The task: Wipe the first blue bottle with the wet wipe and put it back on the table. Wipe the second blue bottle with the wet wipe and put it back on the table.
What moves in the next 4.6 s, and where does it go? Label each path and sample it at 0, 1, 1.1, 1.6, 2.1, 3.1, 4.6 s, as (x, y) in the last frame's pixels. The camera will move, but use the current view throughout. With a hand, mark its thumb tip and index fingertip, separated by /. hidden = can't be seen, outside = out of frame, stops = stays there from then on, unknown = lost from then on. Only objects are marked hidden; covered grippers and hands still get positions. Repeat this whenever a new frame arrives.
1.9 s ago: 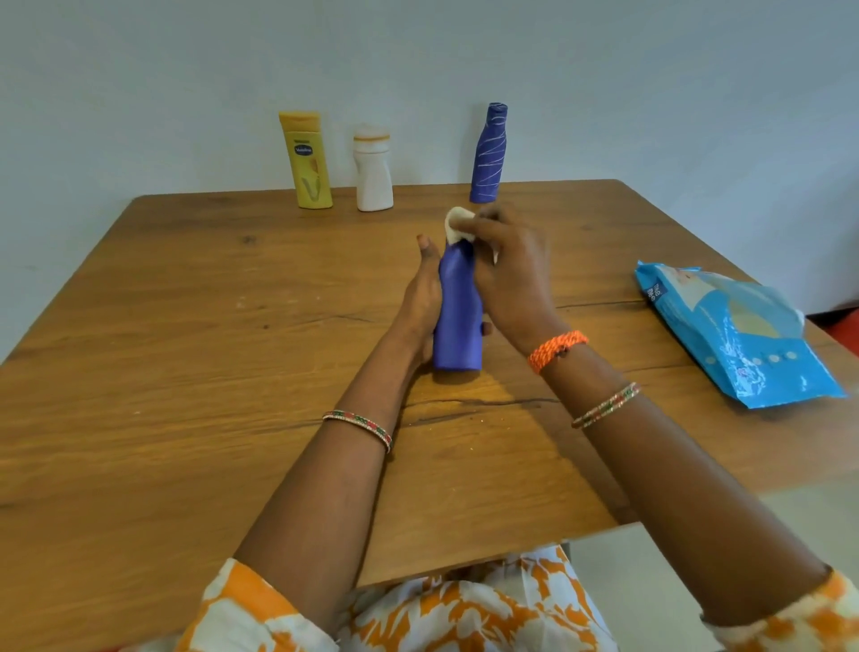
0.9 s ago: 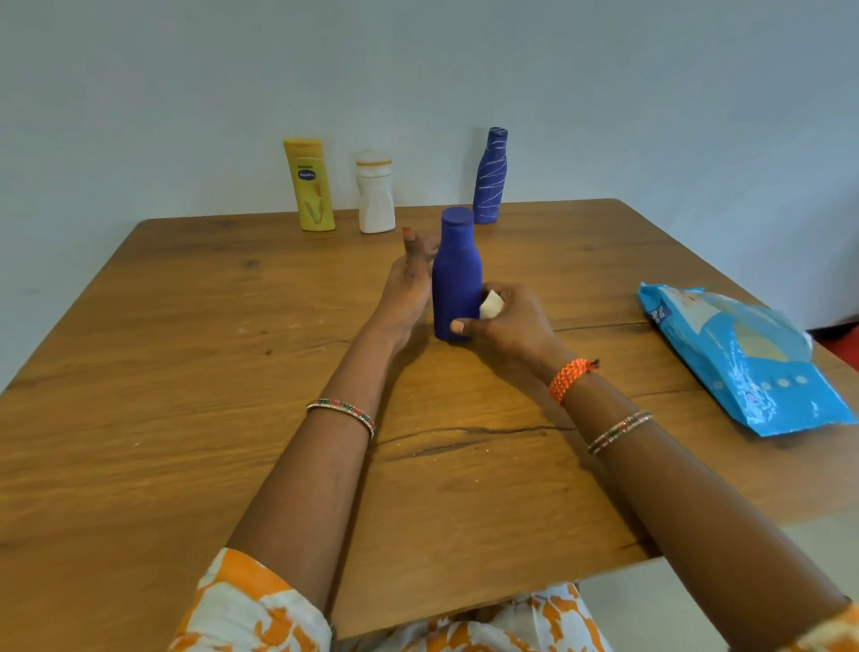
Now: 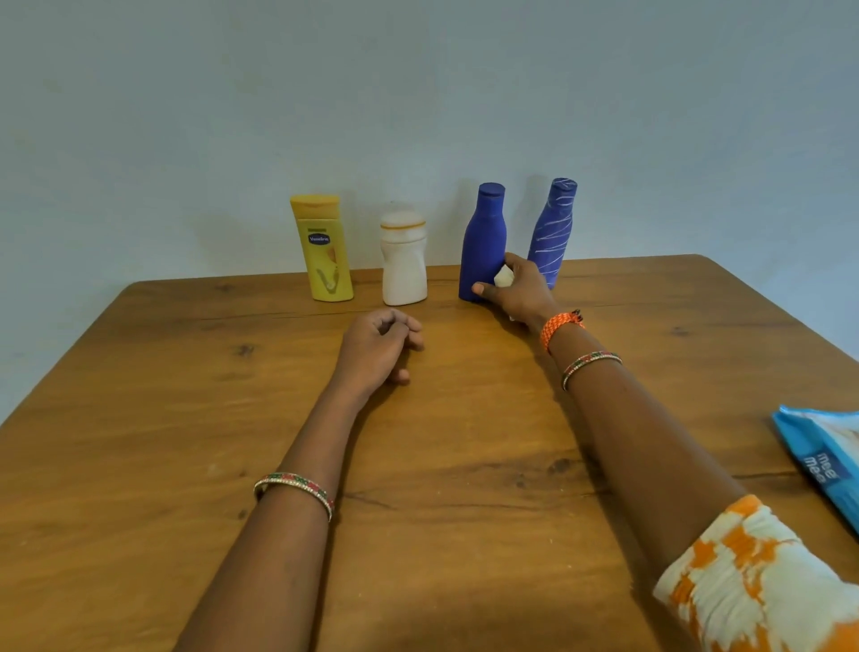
blue bottle with white chalk streaks: (552, 233) (552, 233) (552, 233) (552, 233) (552, 233) (440, 402) (503, 474)
white wet wipe: (505, 277) (563, 333) (566, 345) (570, 390) (550, 406) (496, 447) (499, 401)
left hand: (404, 317)/(422, 324) (418, 350)/(429, 343) (432, 368)/(439, 356) (499, 400)/(481, 365) (507, 329)/(517, 325) (375, 351)/(467, 369) (482, 408)/(509, 432)
right hand: (473, 285)/(490, 263) (531, 316)/(549, 313) (537, 329)/(554, 324) (570, 387)/(575, 365) (528, 264)/(589, 250) (427, 465)/(455, 387) (531, 420)/(506, 410)

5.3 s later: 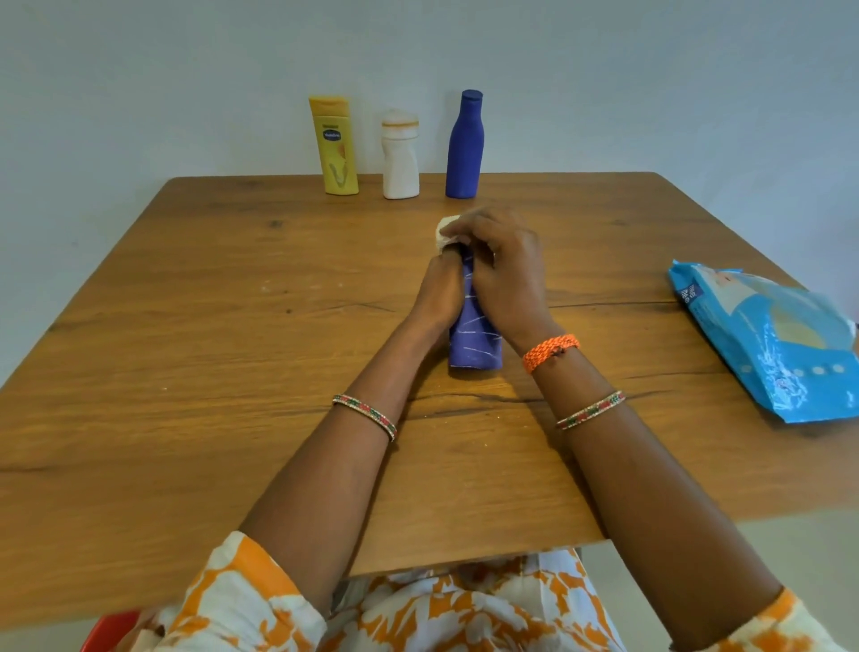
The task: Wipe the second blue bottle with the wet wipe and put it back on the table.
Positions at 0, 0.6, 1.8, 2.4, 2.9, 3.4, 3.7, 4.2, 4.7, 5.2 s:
blue bottle with white chalk streaks: (472, 307) (471, 294) (460, 254) (459, 249) (443, 240) (451, 263) (452, 265) (452, 267) (456, 269) (451, 252)
white wet wipe: (448, 233) (498, 219) (469, 223) (478, 196) (484, 215) (473, 232) (469, 249) (466, 251) (470, 243) (481, 212)
left hand: (471, 249)/(489, 259) (472, 224)/(516, 268) (476, 244)/(455, 219) (467, 261)/(447, 232) (455, 257)/(426, 220) (457, 277)/(450, 237) (467, 282)/(460, 238) (474, 289)/(467, 245) (476, 288)/(467, 243) (461, 273)/(449, 237)
right hand: (471, 244)/(446, 230) (504, 238)/(503, 222) (480, 238)/(472, 224) (475, 222)/(475, 197) (490, 229)/(483, 216) (484, 225)/(475, 233) (479, 247)/(477, 246) (491, 267)/(472, 252) (485, 254)/(485, 231) (484, 217)/(487, 226)

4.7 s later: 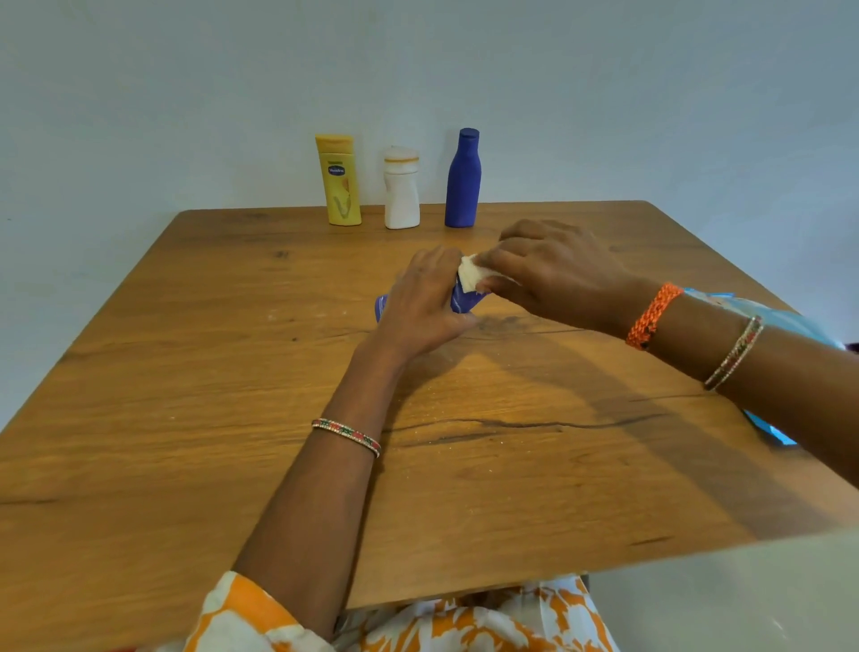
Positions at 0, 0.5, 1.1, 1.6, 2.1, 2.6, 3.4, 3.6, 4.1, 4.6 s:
blue bottle with white chalk streaks: (458, 297) (452, 280) (460, 290) (466, 279) (475, 280) (461, 272) (457, 278) (449, 280) (456, 286) (449, 287)
white wet wipe: (471, 273) (481, 244) (480, 264) (480, 244) (483, 243) (520, 259) (476, 219) (476, 224) (471, 226) (505, 219)
left hand: (477, 316)/(467, 272) (463, 301)/(450, 267) (479, 311)/(468, 266) (477, 302)/(469, 260) (494, 305)/(490, 270) (454, 283)/(460, 251) (471, 317)/(473, 291) (471, 308)/(470, 289) (472, 317)/(474, 298) (461, 316)/(468, 292)
right hand: (485, 284)/(485, 262) (484, 249)/(487, 257) (484, 256)/(472, 258) (473, 241)/(482, 244) (486, 244)/(496, 256) (522, 239)/(513, 248) (485, 217)/(491, 204) (475, 234)/(481, 234) (472, 226)/(474, 224) (516, 204)/(520, 215)

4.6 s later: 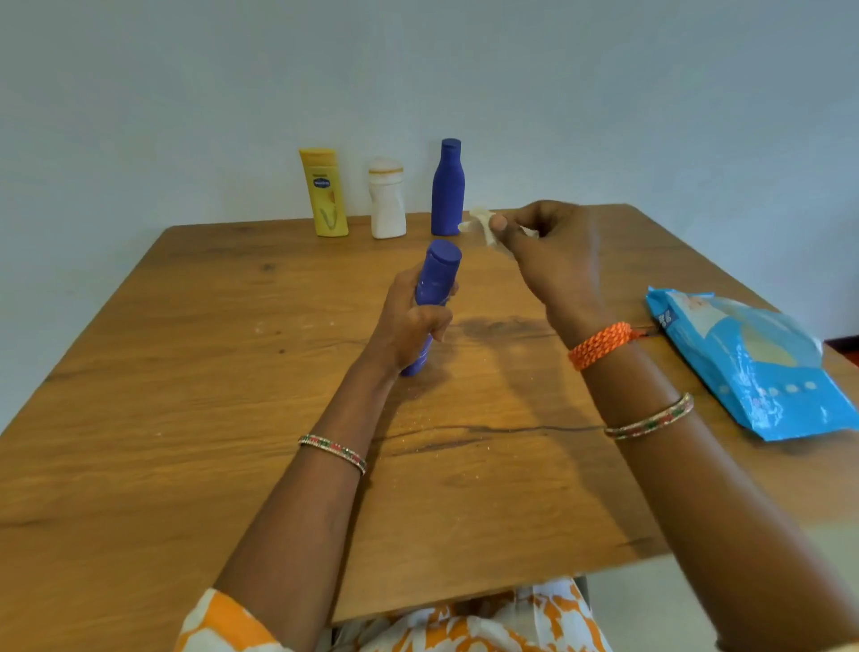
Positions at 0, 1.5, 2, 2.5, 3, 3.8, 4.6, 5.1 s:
blue bottle with white chalk streaks: (431, 294) (404, 310) (408, 304) (421, 324) (423, 318) (416, 323) (414, 326) (412, 340)
white wet wipe: (483, 226) (392, 349) (398, 330) (415, 280) (427, 317) (454, 307) (413, 268) (401, 313)
left hand: (444, 322)/(450, 299) (408, 268)/(425, 276) (400, 265)/(417, 283) (403, 276)/(435, 280) (405, 260)/(435, 286) (400, 252)/(426, 275) (394, 262)/(431, 278) (392, 268)/(422, 283)
right hand: (493, 212)/(497, 222) (420, 377)/(394, 363) (423, 352)/(398, 337) (440, 301)/(416, 283) (443, 338)/(424, 328) (463, 301)/(450, 301) (420, 316)/(395, 280) (405, 331)/(386, 312)

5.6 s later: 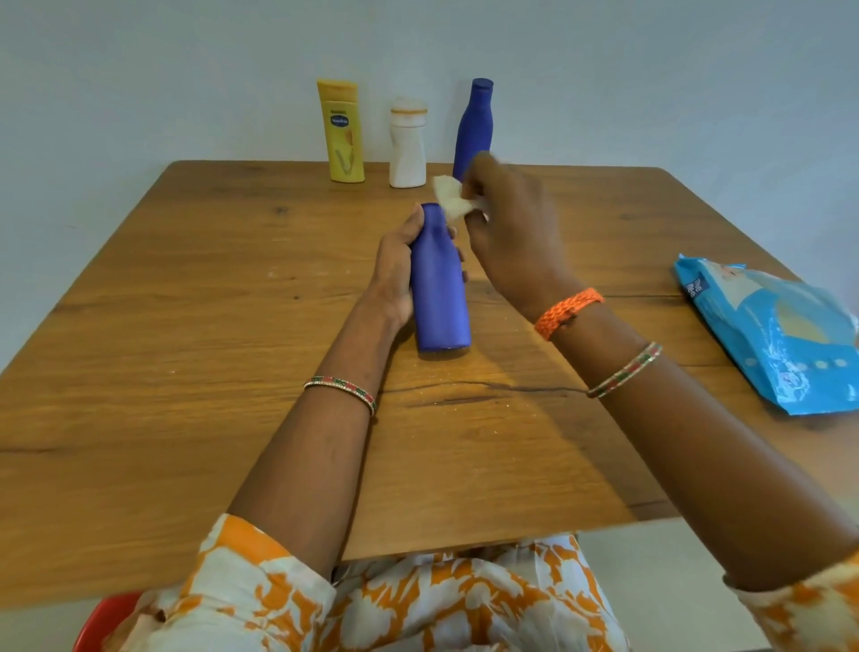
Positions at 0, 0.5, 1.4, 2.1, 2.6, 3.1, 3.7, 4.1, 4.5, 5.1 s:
blue bottle with white chalk streaks: (439, 281) (425, 235) (439, 278) (432, 260) (439, 252) (446, 243) (443, 241) (486, 258) (479, 255) (472, 283)
white wet wipe: (454, 198) (410, 276) (433, 205) (473, 239) (476, 225) (480, 210) (455, 252) (492, 189) (466, 280) (463, 264)
left hand: (426, 211)/(457, 236) (412, 212)/(451, 227) (437, 216)/(458, 224) (397, 252)/(415, 249) unknown
right hand: (472, 211)/(465, 196) (417, 310)/(411, 254) (456, 209)/(441, 203) (491, 264)/(477, 241) unknown

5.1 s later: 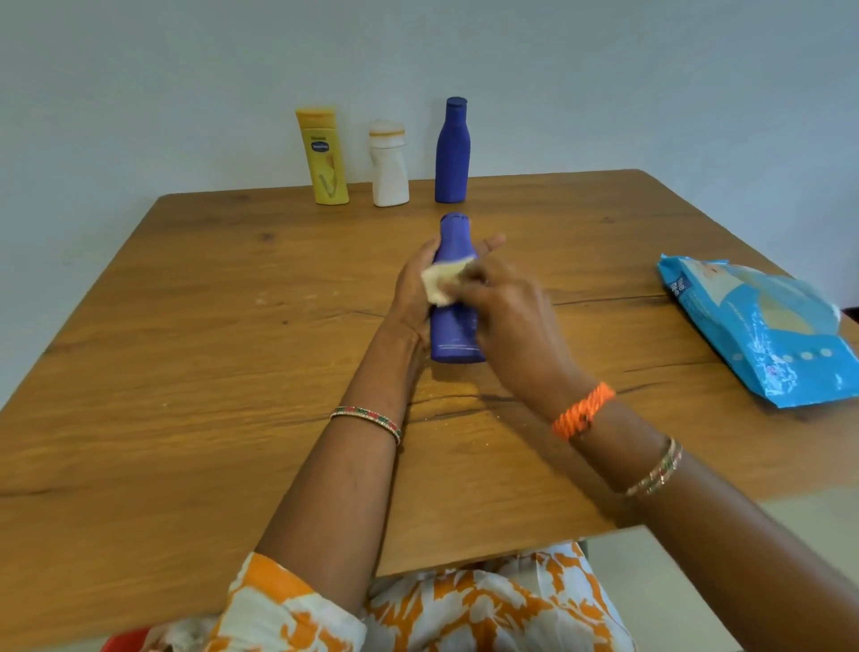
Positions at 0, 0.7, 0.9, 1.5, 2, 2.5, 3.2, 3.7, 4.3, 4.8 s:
blue bottle with white chalk streaks: (455, 298) (436, 295) (435, 292) (434, 298) (437, 300) (396, 284) (399, 283) (400, 280) (402, 276) (449, 235)
white wet wipe: (444, 281) (423, 235) (428, 252) (423, 254) (425, 261) (417, 282) (428, 295) (416, 277) (446, 332) (471, 275)
left hand: (457, 235)/(498, 242) (430, 230)/(459, 249) (413, 227)/(454, 252) (377, 223)/(449, 249) (402, 197)/(443, 251) (372, 232)/(393, 264) (359, 237)/(373, 259) unknown
right hand: (473, 312)/(445, 284) (447, 254)/(432, 244) (458, 281)/(436, 258) (439, 274)/(423, 246) (442, 278)/(420, 256) (459, 313)/(421, 277) (476, 303)/(435, 289) (456, 300)/(420, 264) (474, 318)/(445, 324) (443, 280)/(466, 264)

